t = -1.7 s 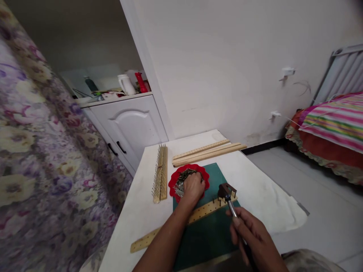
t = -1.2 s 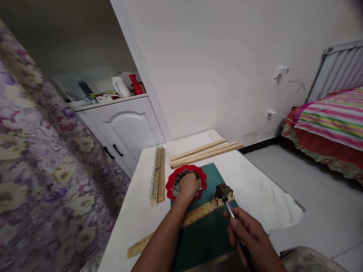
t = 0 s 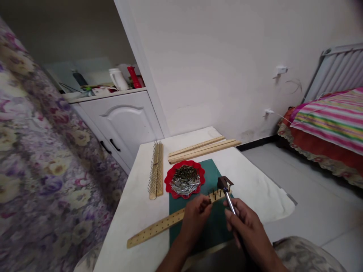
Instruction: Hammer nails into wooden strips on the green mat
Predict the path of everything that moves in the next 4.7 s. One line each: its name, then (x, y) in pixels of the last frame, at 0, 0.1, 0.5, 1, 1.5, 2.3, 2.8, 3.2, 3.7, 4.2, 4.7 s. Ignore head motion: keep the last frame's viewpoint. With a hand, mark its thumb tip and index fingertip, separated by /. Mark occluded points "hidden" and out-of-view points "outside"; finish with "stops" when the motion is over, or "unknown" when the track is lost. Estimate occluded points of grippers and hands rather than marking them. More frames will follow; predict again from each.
claw hammer: (233, 210) (234, 210) (233, 212) (227, 215) (224, 218) (228, 211) (228, 212) (229, 212) (228, 213) (220, 215) (214, 215)
metal nail: hidden hidden hidden hidden hidden hidden hidden (200, 190) (202, 196) stops
left hand: (212, 207)/(212, 208) (209, 202)/(210, 202) (209, 200)/(211, 200) (209, 201)/(212, 204) (209, 201)/(211, 205) (194, 175)/(193, 176) (193, 173)/(195, 174) (200, 189)/(200, 191) (201, 196)/(203, 198) (202, 198)/(205, 199) (200, 200)/(204, 202)
right hand: (225, 208)/(223, 205) (226, 208)/(224, 205) (225, 209)/(223, 207) (223, 212)/(219, 216) (220, 213)/(220, 222) (224, 209)/(221, 215) (225, 209)/(224, 218) (224, 208)/(221, 212) (224, 210)/(220, 213) (215, 212)/(212, 215) (210, 213)/(210, 223)

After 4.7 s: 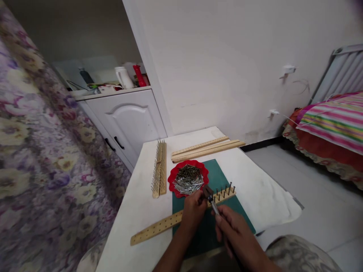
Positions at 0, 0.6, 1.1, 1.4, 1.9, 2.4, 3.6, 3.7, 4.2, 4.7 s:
claw hammer: (219, 216) (238, 210) (239, 209) (237, 209) (236, 208) (237, 209) (238, 212) (237, 213) (228, 217) (229, 216)
metal nail: hidden hidden hidden hidden hidden (203, 169) (212, 197) stops
left hand: (203, 200)/(208, 202) (200, 211)/(200, 204) (204, 204)/(204, 201) (198, 177)/(198, 179) (199, 171)/(199, 173) (201, 171)/(201, 172) (212, 199)/(213, 201) stops
right hand: (215, 213)/(214, 223) (235, 206)/(229, 207) (236, 206)/(230, 207) (234, 206)/(229, 207) (233, 206)/(228, 209) (234, 206)/(228, 208) (235, 209)/(229, 210) (234, 210)/(228, 211) (224, 214)/(226, 226) (225, 214)/(223, 220)

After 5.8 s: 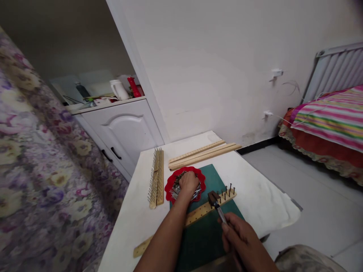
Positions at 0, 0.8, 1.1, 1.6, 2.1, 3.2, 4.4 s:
metal nail: hidden (198, 191) (203, 200) (203, 202) (203, 202) (203, 206) (203, 206)
left hand: (194, 180)/(194, 181) (201, 193)/(199, 191) (205, 202)/(205, 204) (203, 205)/(205, 205) (203, 206)/(206, 207) (195, 188)/(197, 190) (201, 189)/(201, 192)
right hand: (221, 222)/(220, 233) (222, 219)/(222, 225) (222, 219)/(221, 223) (222, 221)/(222, 227) (215, 218)/(212, 225) (223, 215)/(220, 220) (221, 214)/(220, 219)

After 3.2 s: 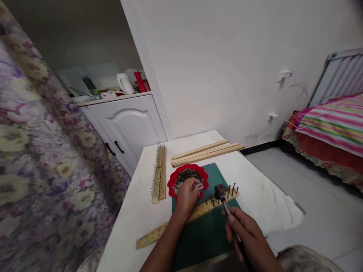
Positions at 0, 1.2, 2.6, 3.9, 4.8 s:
claw hammer: (231, 217) (232, 215) (229, 223) (229, 222) (224, 226)
metal nail: hidden (205, 184) (220, 227) (208, 205) (208, 206)
left hand: (198, 185)/(200, 187) (204, 186)/(204, 189) (220, 230)/(225, 239) (207, 208)/(210, 211) (206, 208)/(210, 212)
right hand: (227, 212)/(224, 217) (226, 211)/(223, 216) (221, 223)/(219, 220) (225, 219)/(222, 225) (220, 224)/(219, 233)

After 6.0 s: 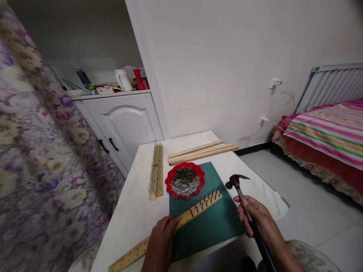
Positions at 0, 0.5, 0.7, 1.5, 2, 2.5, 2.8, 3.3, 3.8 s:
claw hammer: (247, 213) (244, 209) (244, 206) (242, 203) (238, 205) (230, 202) (229, 202) (232, 202) (239, 205)
wooden strip with holes: (171, 226) (180, 210) stops
left hand: (175, 230)/(180, 221) (198, 185)/(204, 185) (213, 183)/(217, 184) (218, 190)/(220, 190) (218, 191)/(218, 190) (217, 191)/(219, 189) (217, 192)/(219, 190) (217, 192)/(217, 192) (204, 181)/(206, 181)
right hand: (242, 198)/(236, 200) (240, 195)/(234, 199) (240, 195)/(234, 197) (239, 194)/(234, 198) (236, 194)/(231, 198) (225, 194)/(222, 199) (225, 196)/(223, 202) (227, 194)/(223, 198) (235, 195)/(230, 197)

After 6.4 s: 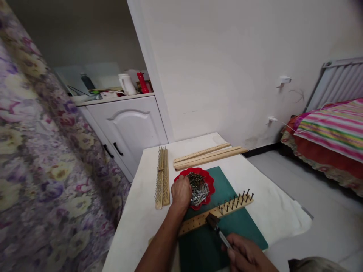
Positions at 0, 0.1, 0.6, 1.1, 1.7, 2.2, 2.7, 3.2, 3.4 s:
claw hammer: hidden (229, 246) outside outside outside outside outside outside (236, 252)
metal nail: hidden hidden outside outside (214, 213) (215, 206) stops
left hand: (188, 183)/(189, 183) (187, 185)/(188, 186) outside outside (212, 215)/(216, 217) (214, 206)/(217, 207) (213, 204)/(217, 206) (214, 206)/(217, 210) (213, 205)/(216, 211)

